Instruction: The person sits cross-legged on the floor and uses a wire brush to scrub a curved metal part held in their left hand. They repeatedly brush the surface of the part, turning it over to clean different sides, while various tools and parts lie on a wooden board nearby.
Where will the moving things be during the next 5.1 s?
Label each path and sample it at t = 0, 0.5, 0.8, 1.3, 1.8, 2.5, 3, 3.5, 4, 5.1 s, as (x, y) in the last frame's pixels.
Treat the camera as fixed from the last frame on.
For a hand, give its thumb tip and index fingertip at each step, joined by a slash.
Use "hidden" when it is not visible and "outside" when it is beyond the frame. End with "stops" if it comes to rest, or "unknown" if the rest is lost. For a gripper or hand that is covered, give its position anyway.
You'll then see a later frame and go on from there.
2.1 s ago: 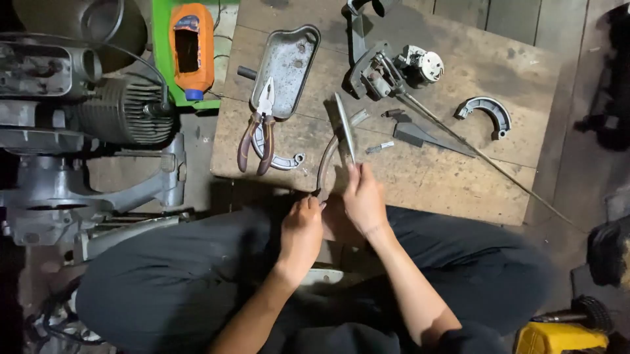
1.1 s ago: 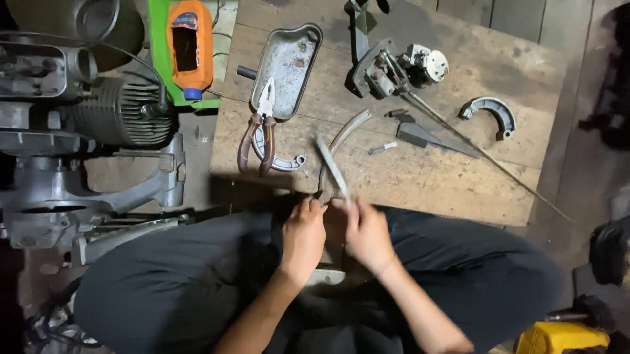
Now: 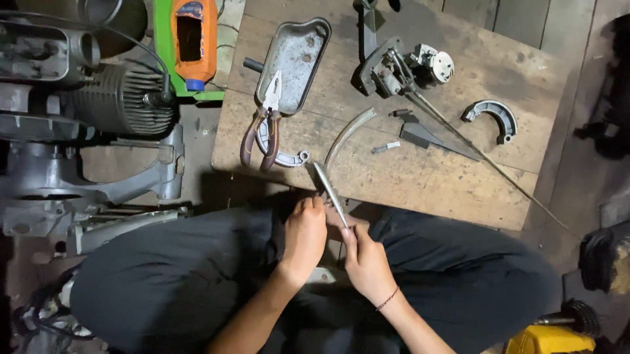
wire brush with red handle: (342, 214) (352, 183) (352, 169) (344, 211) (350, 185) (346, 207) (371, 160) (364, 145) (368, 161) (352, 161)
left hand: (317, 210)/(318, 209) (327, 207)/(317, 211) (326, 207)/(316, 214) (319, 210)/(320, 209) (329, 205)/(319, 209) (325, 209)/(322, 208) (333, 205)/(321, 208) stops
right hand: (347, 236)/(348, 243) (356, 202)/(359, 217) (358, 186)/(357, 197) (349, 232)/(351, 236) (355, 206)/(356, 218) (353, 231)/(358, 230) (376, 178)/(372, 194) (365, 163)/(355, 177) (371, 178)/(355, 191) (356, 178)/(345, 188)

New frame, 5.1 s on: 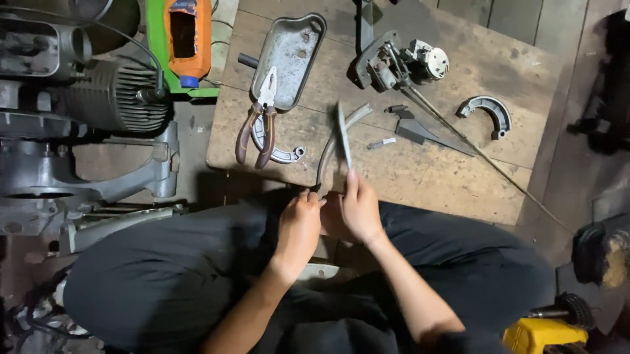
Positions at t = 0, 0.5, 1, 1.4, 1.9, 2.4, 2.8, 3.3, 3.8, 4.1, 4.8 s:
wire brush with red handle: (348, 157) (344, 180) (344, 190) (379, 157) (363, 164) (351, 186) (356, 156) (366, 154) (373, 149) (345, 198) (367, 155)
right hand: (352, 174)/(341, 185) (348, 196)/(337, 209) (347, 203)/(331, 210) (396, 166)/(370, 188) (369, 184)/(358, 198) (353, 207)/(357, 213) (351, 172)/(359, 179) (365, 171)/(370, 177) (372, 166)/(380, 175) (347, 220)/(359, 224) (365, 174)/(376, 180)

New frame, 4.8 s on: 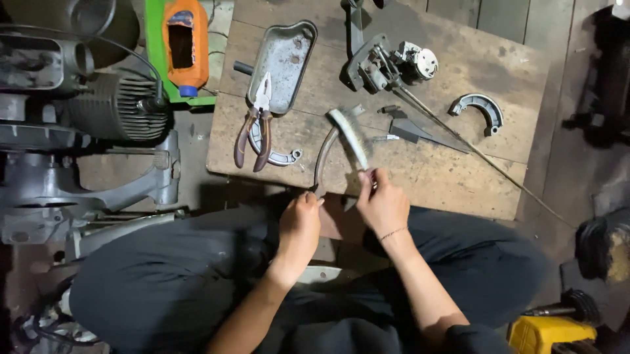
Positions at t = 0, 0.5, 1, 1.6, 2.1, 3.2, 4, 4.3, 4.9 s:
wire brush with red handle: (361, 158) (348, 184) (338, 173) (336, 206) (337, 210) (334, 182) (333, 164) (337, 176) (323, 186)
right hand: (360, 177)/(371, 182) (361, 198)/(347, 213) (345, 192)/(336, 205) (344, 225)/(340, 239) (343, 226)/(340, 239) (341, 199)/(339, 213) (338, 180)/(332, 190) (341, 193)/(335, 207) (330, 207)/(328, 214)

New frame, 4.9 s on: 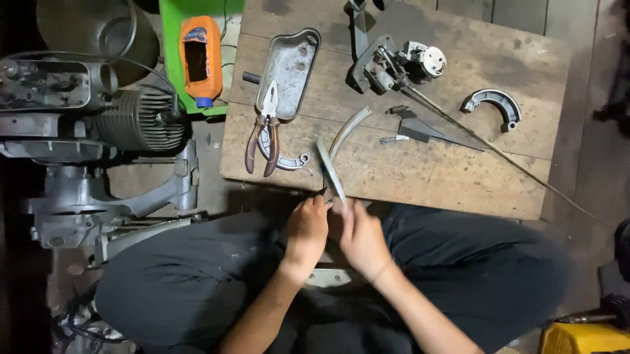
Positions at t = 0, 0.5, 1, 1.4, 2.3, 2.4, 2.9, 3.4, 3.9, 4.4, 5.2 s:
wire brush with red handle: (340, 191) (357, 164) (364, 142) (350, 151) (338, 185) (340, 189) (339, 189) (345, 167) (365, 124) (369, 112) (340, 161)
curved metal lever: (336, 144) (336, 144) (334, 141) (335, 141) (337, 140) (337, 140) (337, 134) (334, 139) (338, 136) (338, 124) (338, 115)
left hand: (331, 204)/(321, 211) (332, 204)/(322, 211) (331, 203)/(320, 208) (333, 204)/(321, 210) (331, 203)/(319, 210) (332, 204)/(320, 213) (331, 199)/(319, 204) (330, 200)/(319, 206) (336, 195)/(325, 202) (328, 183)/(320, 185) (326, 175)/(317, 180)
right hand: (347, 211)/(346, 218) (362, 183)/(359, 191) (367, 160)/(365, 169) (355, 168)/(354, 177) (344, 206)/(344, 214) (347, 208)/(348, 216) (343, 206)/(345, 213) (350, 184)/(349, 194) (370, 145)/(368, 154) (370, 133)/(372, 138) (348, 185)/(348, 182)

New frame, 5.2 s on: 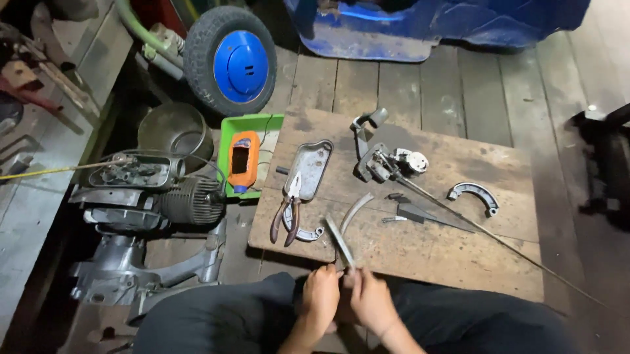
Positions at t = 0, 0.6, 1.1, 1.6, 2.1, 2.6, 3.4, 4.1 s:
wire brush with red handle: (348, 258) (348, 262) (351, 250) (362, 233) (363, 225) (358, 236) (366, 226) (365, 233)
right hand: (357, 279)/(357, 277) (355, 286)/(359, 286) (359, 271)/(360, 271) (368, 253)/(369, 251) (367, 241)/(370, 244) (364, 254)/(366, 254) (370, 243)/(373, 245) (368, 250)/(371, 253)

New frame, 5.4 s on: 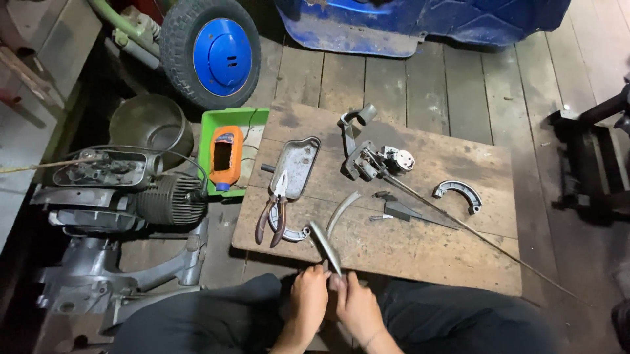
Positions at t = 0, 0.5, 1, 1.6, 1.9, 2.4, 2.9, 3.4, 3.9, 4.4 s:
wire brush with red handle: (335, 264) (346, 232) (353, 222) (350, 224) (336, 269) (334, 262) (344, 233) (345, 227) (340, 243) (339, 272)
right hand: (340, 286)/(347, 285) (351, 254)/(352, 252) (354, 237)/(358, 243) (353, 241)/(354, 244) (344, 295)/(348, 298) (341, 287)/(343, 286) (349, 253)/(351, 253) (347, 244)/(348, 247) (346, 261)/(349, 265) (347, 298)/(352, 300)

